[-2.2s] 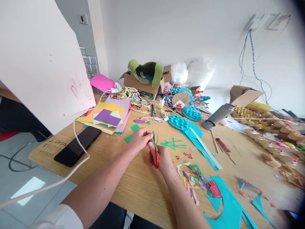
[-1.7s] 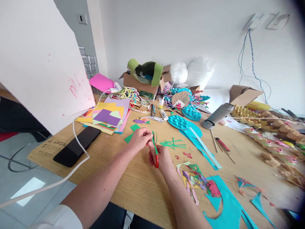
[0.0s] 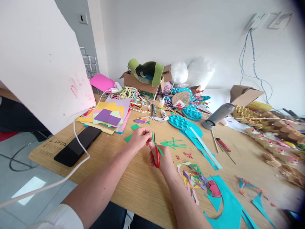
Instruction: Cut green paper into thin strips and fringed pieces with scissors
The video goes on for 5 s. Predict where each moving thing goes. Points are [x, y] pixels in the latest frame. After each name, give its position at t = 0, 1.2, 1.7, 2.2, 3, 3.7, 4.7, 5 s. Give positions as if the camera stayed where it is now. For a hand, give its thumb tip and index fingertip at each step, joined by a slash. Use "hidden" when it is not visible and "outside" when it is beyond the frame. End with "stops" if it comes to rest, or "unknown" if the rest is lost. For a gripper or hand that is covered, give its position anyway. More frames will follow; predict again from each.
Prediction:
red-handled scissors: [157, 153] [209, 178] [183, 171] [182, 152] [191, 137] [177, 149] [182, 147] [179, 148]
narrow green paper strip: [158, 146] [155, 145] [157, 146] [165, 144] hidden hidden hidden hidden
notched green paper sheet: [133, 132] [133, 132] [133, 132] [133, 132] [133, 132] [140, 131] [167, 136] [162, 143]
left hand: [152, 133]/[151, 136] [153, 131]/[151, 132] [155, 132]/[152, 132] [154, 132]/[151, 133] [138, 125]/[136, 124] [138, 140]/[138, 135] [157, 136]/[155, 134] [158, 137]/[158, 136]
right hand: [147, 142]/[150, 156] [219, 164]/[192, 170] [166, 164]/[169, 162] [170, 150]/[171, 149] [182, 135]/[185, 135] [171, 140]/[171, 144] [171, 139]/[171, 144] [167, 142]/[170, 148]

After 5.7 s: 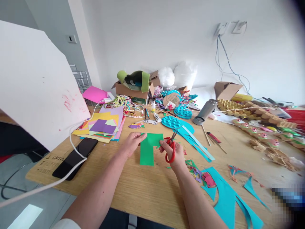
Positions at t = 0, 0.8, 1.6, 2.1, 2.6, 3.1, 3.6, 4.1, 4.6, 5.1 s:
red-handled scissors: [171, 145] [167, 151] [170, 145] [172, 145] [174, 147] [165, 149] [168, 148] [169, 148] [167, 149] [158, 152]
notched green paper sheet: [150, 146] [146, 141] [146, 137] [147, 135] [147, 135] [146, 130] [152, 131] [151, 132] [149, 131] [145, 125]
right hand: [159, 141]/[161, 146] [161, 148]/[157, 146] [158, 140]/[160, 143] [161, 139]/[161, 142] [166, 137]/[165, 142] [156, 141]/[157, 144] [158, 142]/[160, 147] [159, 141]/[161, 145] [157, 142]/[159, 147] [151, 144]/[148, 153]

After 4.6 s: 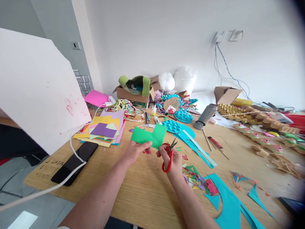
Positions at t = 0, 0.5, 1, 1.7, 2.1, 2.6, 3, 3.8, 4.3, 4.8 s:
red-handled scissors: [168, 155] [158, 158] [157, 158] [157, 158] [158, 158] [157, 158] [159, 158] [160, 158] [161, 157] [155, 163]
notched green paper sheet: [150, 137] [143, 131] [145, 134] [146, 134] [146, 134] [146, 134] [147, 136] [148, 138] [148, 138] [143, 145]
left hand: [152, 142]/[151, 143] [148, 137]/[147, 139] [151, 139]/[151, 141] [153, 140]/[153, 141] [154, 140]/[153, 142] [153, 140]/[152, 143] [155, 142]/[152, 144] [155, 144]/[153, 146] [128, 125]/[142, 129] unknown
right hand: [158, 147]/[159, 152] [152, 149]/[149, 158] [149, 150]/[147, 163] [149, 150]/[149, 162] [149, 149]/[149, 161] [149, 149]/[151, 163] [150, 148]/[151, 161] [152, 147]/[150, 159] [152, 146]/[153, 161] [143, 157]/[150, 170]

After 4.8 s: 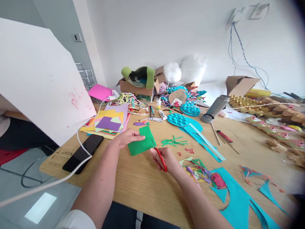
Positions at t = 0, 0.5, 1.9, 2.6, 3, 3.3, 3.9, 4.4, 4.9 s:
notched green paper sheet: [147, 138] [141, 145] [142, 147] [143, 149] [142, 150] [143, 150] [143, 153] [141, 148] [143, 140]
right hand: [147, 149]/[155, 163] [146, 152]/[155, 165] [146, 153]/[154, 164] [148, 148]/[153, 164] [148, 148]/[153, 164] [148, 147]/[154, 163] [148, 148]/[155, 162] [150, 145]/[155, 161] [153, 143]/[156, 155]

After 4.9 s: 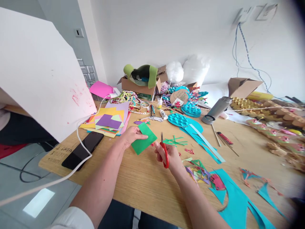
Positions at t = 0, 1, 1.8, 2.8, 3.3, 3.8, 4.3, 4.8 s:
red-handled scissors: [164, 151] [160, 154] stops
notched green paper sheet: [144, 139] [143, 140] [142, 140] [143, 141] [143, 143] [143, 144] [143, 145] [143, 147]
left hand: [150, 138]/[149, 136] [148, 139]/[148, 136] [148, 140]/[147, 136] [148, 142]/[148, 139] [149, 142]/[149, 141] [149, 144]/[150, 142] [150, 144]/[151, 143] [151, 143]/[150, 144]
right hand: [153, 143]/[156, 154] [149, 151]/[158, 163] [149, 151]/[158, 164] [148, 152]/[157, 164] [147, 152]/[156, 164] [148, 152]/[156, 164] [146, 157]/[158, 163] [146, 157]/[157, 165]

